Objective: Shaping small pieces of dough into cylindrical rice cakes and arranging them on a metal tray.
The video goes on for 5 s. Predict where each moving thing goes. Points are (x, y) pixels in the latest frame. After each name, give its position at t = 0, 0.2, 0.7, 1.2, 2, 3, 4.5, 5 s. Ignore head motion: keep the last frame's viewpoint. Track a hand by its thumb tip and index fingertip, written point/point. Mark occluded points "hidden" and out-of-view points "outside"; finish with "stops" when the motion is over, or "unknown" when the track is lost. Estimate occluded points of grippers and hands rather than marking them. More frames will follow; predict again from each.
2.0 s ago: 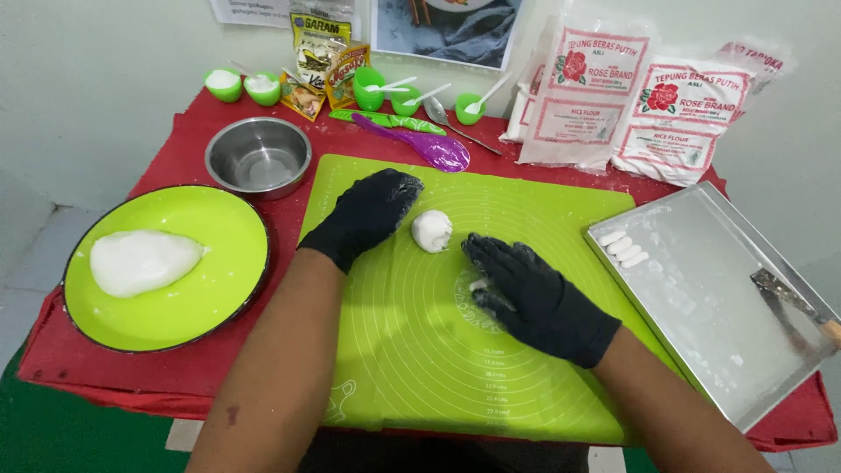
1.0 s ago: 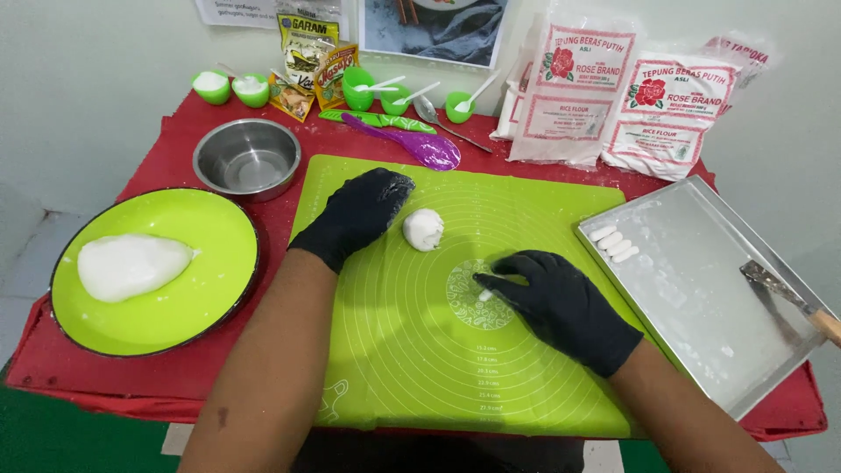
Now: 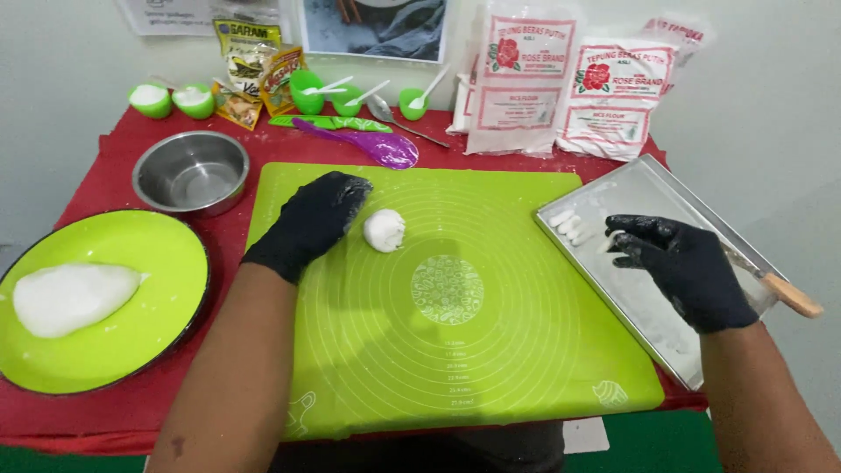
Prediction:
small cylindrical white rice cake: (610, 242) (614, 240) (591, 242) stops
right hand: (619, 248)/(612, 223) (618, 247)/(613, 223) (598, 246)/(598, 226) (600, 249)/(597, 226) (615, 242)/(605, 222) stops

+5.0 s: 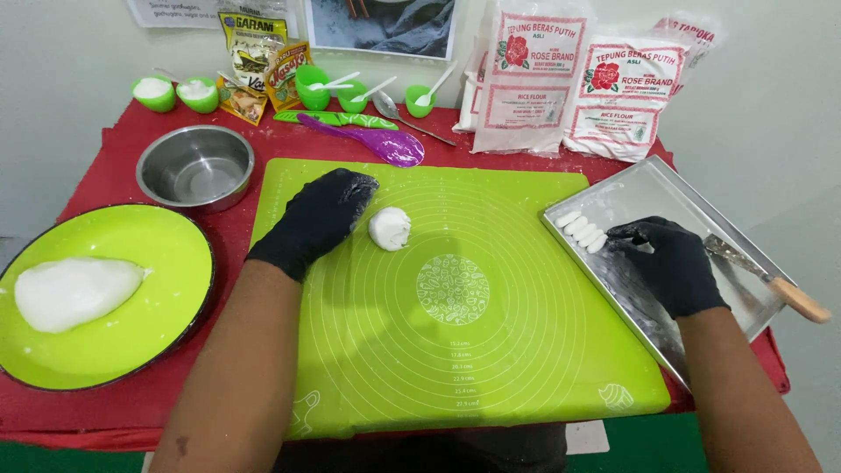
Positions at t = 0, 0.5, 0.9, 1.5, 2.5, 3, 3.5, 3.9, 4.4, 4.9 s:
left hand: (363, 196)/(370, 182) (363, 194)/(370, 183) (364, 194)/(369, 182) (363, 195)/(369, 182) (375, 189)/(373, 180) (393, 203)/(386, 187) (383, 202)/(385, 200) (384, 205)/(388, 202) (390, 202)/(391, 201) (393, 198)/(392, 199)
right hand: (618, 244)/(612, 232) (614, 258)/(589, 214) (606, 255)/(559, 211) (577, 237)/(558, 216) (392, 234)/(398, 190) (387, 249)/(388, 214) (393, 246)/(397, 224) (397, 239)/(396, 237) (402, 248)/(402, 222) (397, 238)/(404, 240)

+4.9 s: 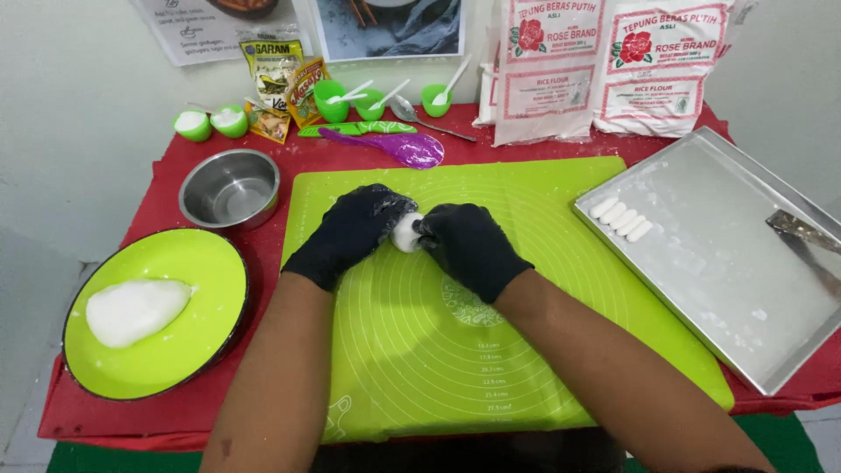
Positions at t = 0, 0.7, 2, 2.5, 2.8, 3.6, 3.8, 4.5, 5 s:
right hand: (422, 238)/(430, 241) (427, 238)/(428, 231) (430, 238)/(441, 237) (430, 234)/(439, 231) (434, 240)/(436, 224) (435, 241)/(442, 236) (440, 244)/(445, 236) (452, 236)/(458, 232) (455, 243)/(450, 238)

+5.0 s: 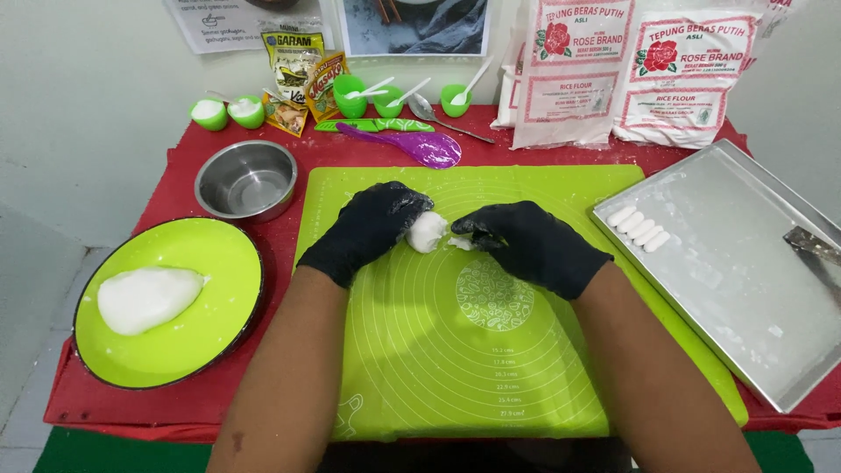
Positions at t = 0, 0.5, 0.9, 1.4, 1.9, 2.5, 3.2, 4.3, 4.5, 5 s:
small white dough piece: (461, 243) (449, 240) (468, 241) (496, 242) (490, 237) (490, 240) (473, 221) (459, 252) (453, 269) (494, 216)
right hand: (472, 245)/(467, 240) (454, 259)/(455, 249) (452, 262)/(457, 256) (498, 234)/(502, 234) (492, 245)/(493, 232) (487, 240)/(483, 233) (477, 226)/(471, 215) (466, 257)/(473, 240) (451, 280)/(456, 270) (496, 218)/(495, 218)

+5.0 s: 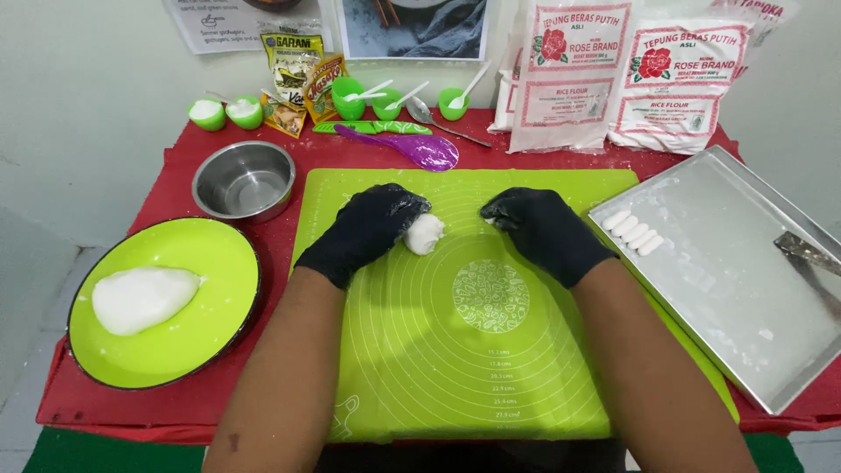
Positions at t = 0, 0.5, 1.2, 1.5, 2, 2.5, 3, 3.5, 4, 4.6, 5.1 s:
small white dough piece: (491, 219) (483, 266) (499, 235) (475, 256) (478, 228) (454, 273) (449, 252) (457, 272) (488, 246) (520, 238) (513, 229)
right hand: (493, 221)/(492, 221) (473, 276)/(473, 266) (497, 240)/(499, 238) (475, 267)/(477, 258) (479, 233)/(474, 226) (448, 283)/(455, 271) (453, 260)/(456, 255) (454, 279)/(457, 270) (489, 253)/(489, 246) (519, 243)/(519, 237) (513, 234)/(515, 229)

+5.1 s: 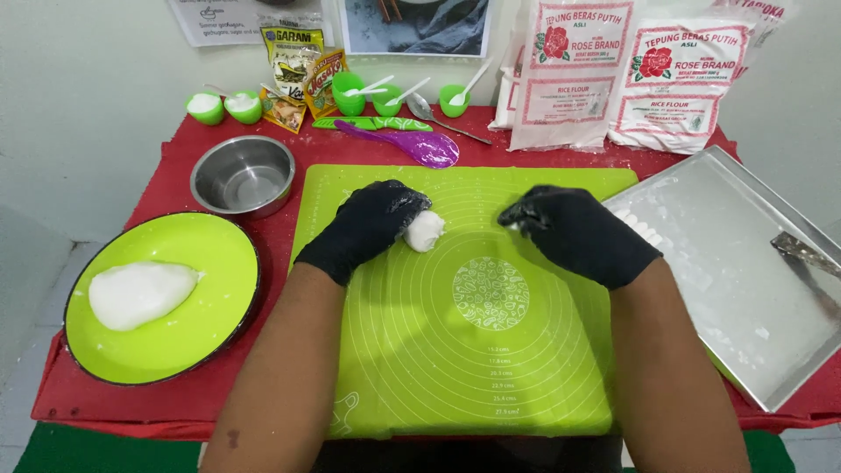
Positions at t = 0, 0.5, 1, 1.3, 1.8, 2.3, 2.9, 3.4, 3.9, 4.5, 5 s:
small white dough piece: (514, 226) (487, 238) (486, 238) (490, 236) (496, 232) (484, 229) (464, 279) (475, 248) (498, 272) hidden hidden
right hand: (514, 231)/(515, 226) (477, 251)/(479, 236) (477, 251)/(478, 237) (484, 234)/(476, 232) (487, 243)/(486, 236) (489, 234)/(481, 225) (454, 290)/(452, 274) (465, 263)/(465, 251) (488, 283)/(489, 263) (488, 327)/(469, 289) (493, 335)/(478, 291)

